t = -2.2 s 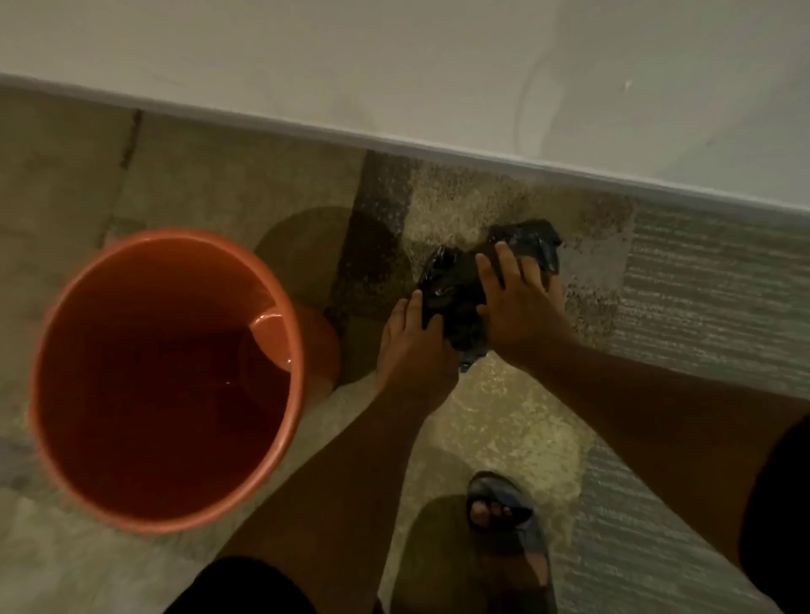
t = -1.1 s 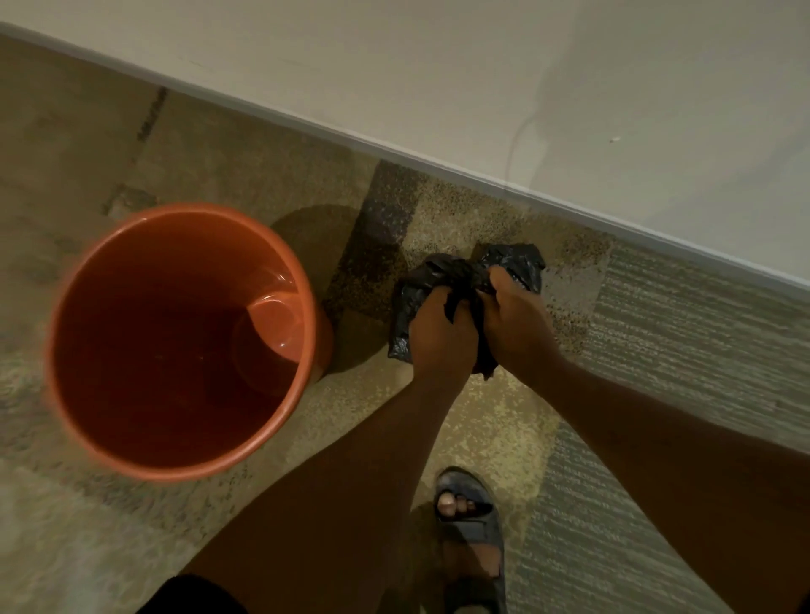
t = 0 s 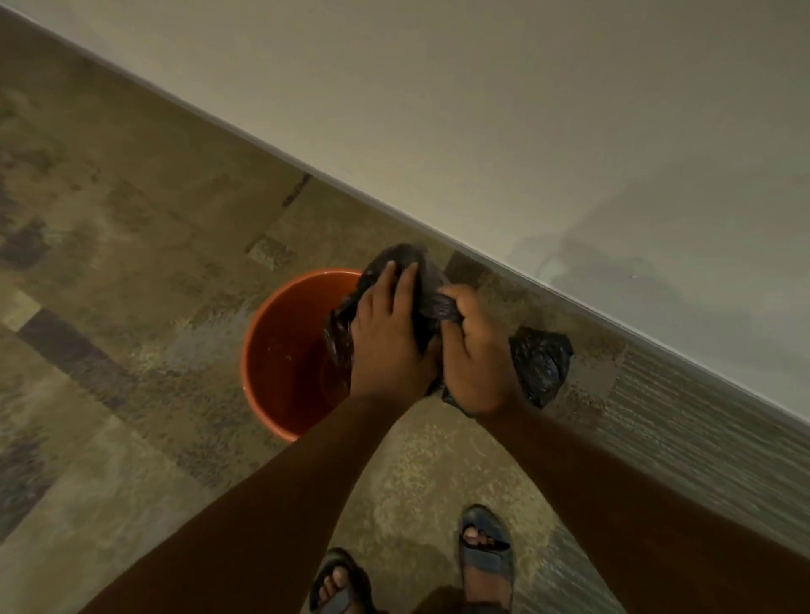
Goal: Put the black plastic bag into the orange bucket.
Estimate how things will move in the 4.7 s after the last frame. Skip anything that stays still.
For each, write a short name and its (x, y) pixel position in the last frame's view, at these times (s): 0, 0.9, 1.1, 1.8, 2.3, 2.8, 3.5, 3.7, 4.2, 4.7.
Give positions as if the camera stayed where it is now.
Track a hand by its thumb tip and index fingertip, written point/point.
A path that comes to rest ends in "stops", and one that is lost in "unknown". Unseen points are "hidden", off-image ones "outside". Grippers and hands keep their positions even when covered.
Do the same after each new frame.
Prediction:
black plastic bag: (411, 310) (373, 335) (375, 363) (308, 393) (314, 355) (298, 354) (315, 332) (315, 323) (326, 317) (335, 318)
left hand: (438, 325)/(413, 271) (373, 348)/(392, 363) (280, 371)/(306, 374) (330, 414)/(342, 383) (235, 373)/(232, 383) (275, 355)/(271, 306) (272, 351)/(268, 306) (276, 331)/(261, 289) (269, 309)/(251, 292) (280, 328)/(250, 285)
right hand: (444, 315)/(434, 289) (412, 345)/(414, 337) (469, 333)/(465, 329) (323, 382)/(308, 377) (416, 327)/(419, 322) (369, 344)/(365, 347) (387, 302)/(386, 268) (382, 291)/(384, 267) (406, 275)/(423, 272) (401, 259)/(413, 291)

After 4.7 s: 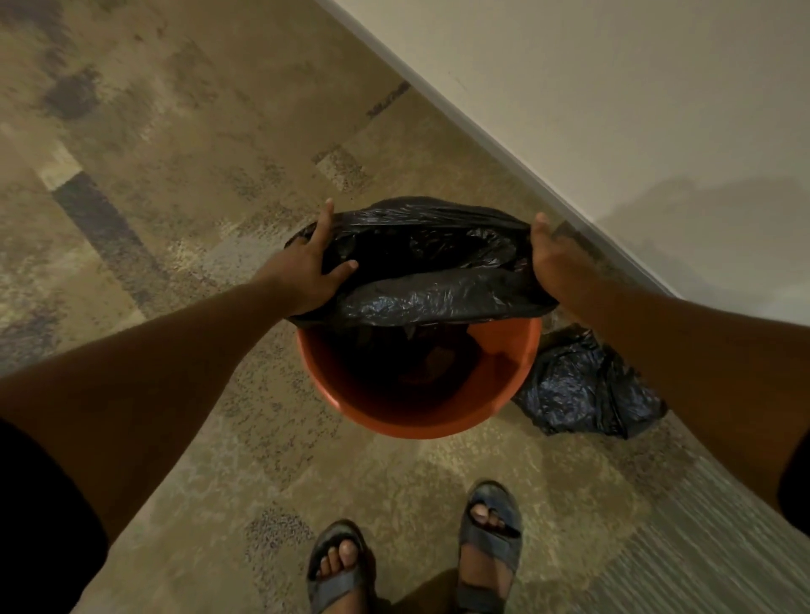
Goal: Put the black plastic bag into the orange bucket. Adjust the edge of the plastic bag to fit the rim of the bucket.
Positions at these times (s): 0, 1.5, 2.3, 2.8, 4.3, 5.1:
black plastic bag: (424, 268) (420, 282) (419, 324) (418, 324) (408, 319) (422, 320)
left hand: (356, 263)/(330, 198) (339, 319)/(331, 261) (382, 422)/(385, 446) (365, 439)/(364, 448) (471, 372)/(470, 352) (406, 334)/(401, 299)
right hand: (537, 211)/(528, 259) (526, 256)/(518, 290) (520, 386)/(508, 371) (508, 394)/(515, 395) (498, 374)/(502, 348) (445, 339)/(447, 346)

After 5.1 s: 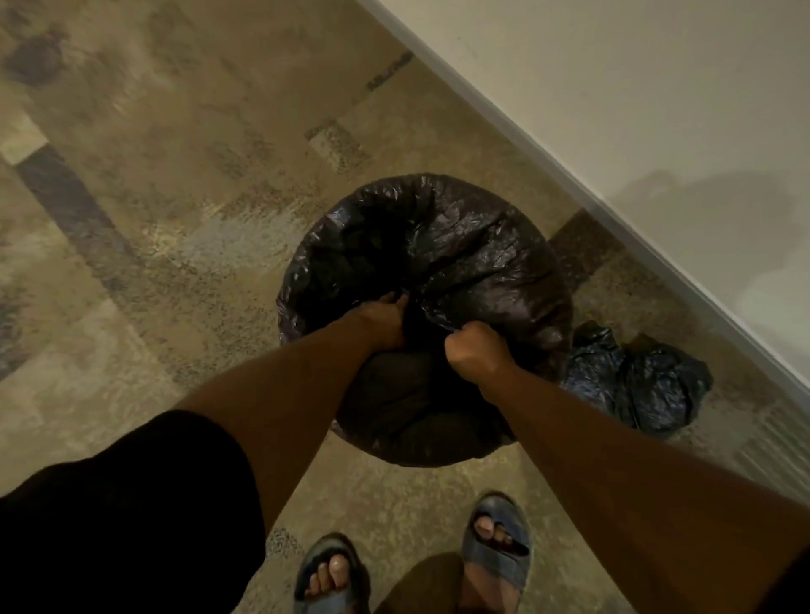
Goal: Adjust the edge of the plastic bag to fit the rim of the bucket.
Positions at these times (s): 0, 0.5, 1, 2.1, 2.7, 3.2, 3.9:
orange bucket: (425, 319) (425, 319) (425, 319) (425, 319) (430, 311) (467, 163) (494, 104)
black plastic bag: (425, 317) (414, 322) (430, 330) (422, 316) (430, 311) (468, 159) (496, 91)
right hand: (452, 339)/(454, 346) (411, 316)/(413, 338) (433, 293)/(435, 288) (565, 319)/(569, 311) (538, 361)/(536, 381) (573, 214)/(579, 232) (586, 125)/(588, 132)

